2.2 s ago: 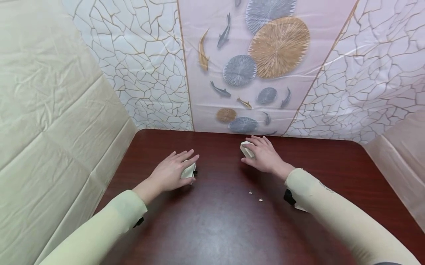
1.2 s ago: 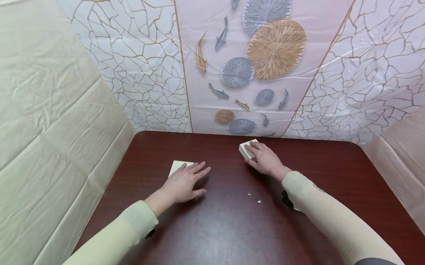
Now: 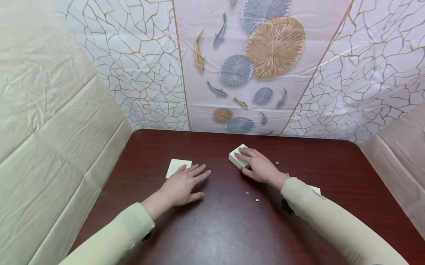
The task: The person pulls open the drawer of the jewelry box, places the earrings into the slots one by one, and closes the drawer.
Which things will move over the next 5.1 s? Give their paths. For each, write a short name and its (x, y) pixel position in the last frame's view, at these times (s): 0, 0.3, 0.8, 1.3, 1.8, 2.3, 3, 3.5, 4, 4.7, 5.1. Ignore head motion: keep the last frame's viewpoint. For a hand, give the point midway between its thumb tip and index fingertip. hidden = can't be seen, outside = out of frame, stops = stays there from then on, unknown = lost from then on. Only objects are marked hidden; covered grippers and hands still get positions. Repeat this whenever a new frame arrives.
white jewelry box with sliding drawer: (240, 156) (238, 159) (239, 160) (238, 161) (236, 161) (233, 166) (227, 173) stops
left hand: (212, 182) (210, 183) (210, 183) (211, 184) (210, 185) (210, 187) (207, 195) (209, 201) (213, 197) (235, 181) (240, 178)
right hand: (242, 160) (240, 163) (247, 162) (246, 165) (239, 166) (234, 170) (227, 175) (225, 175) (232, 170) (257, 172) (260, 174)

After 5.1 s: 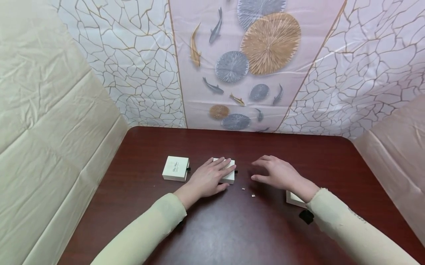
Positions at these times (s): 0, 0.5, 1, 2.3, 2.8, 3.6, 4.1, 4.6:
right hand: (256, 170) (253, 170) (249, 170) (241, 169) (240, 171) (242, 172) (247, 172) (251, 172)

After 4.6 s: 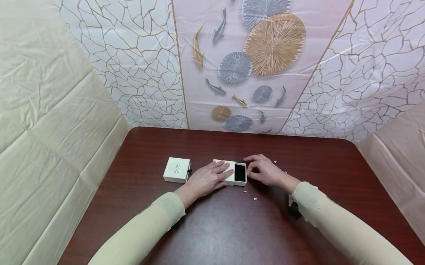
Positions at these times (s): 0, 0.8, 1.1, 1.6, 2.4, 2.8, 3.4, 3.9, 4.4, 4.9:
right hand: (253, 174) (255, 175) (256, 175) (257, 175) (260, 185) (256, 190) (251, 192) stops

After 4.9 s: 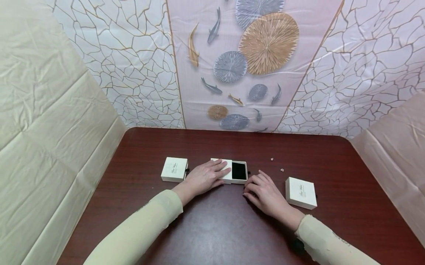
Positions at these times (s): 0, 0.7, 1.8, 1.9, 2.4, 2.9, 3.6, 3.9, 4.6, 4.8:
small stud earring: (245, 188) (248, 181) (239, 168) stops
right hand: (249, 193) (252, 181) (244, 167) stops

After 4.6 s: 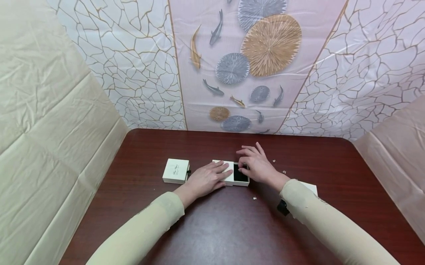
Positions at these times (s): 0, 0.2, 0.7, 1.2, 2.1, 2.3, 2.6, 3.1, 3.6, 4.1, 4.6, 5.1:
right hand: (245, 169) (246, 170) (246, 170) (247, 169) (257, 181) (259, 187) (259, 193) (257, 197) (257, 197) (259, 200) (260, 199) (261, 196)

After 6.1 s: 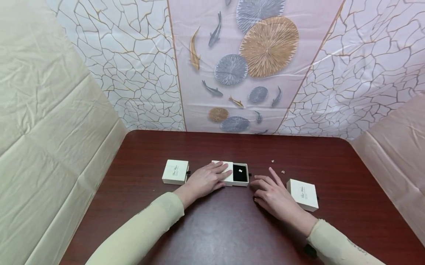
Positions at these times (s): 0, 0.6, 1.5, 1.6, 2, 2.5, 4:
small stud earring: hidden hidden (250, 178) (249, 177) (244, 176) (242, 175) (240, 176)
right hand: (259, 197) (261, 193) (255, 178) (253, 177) (249, 176) (248, 176) (245, 177)

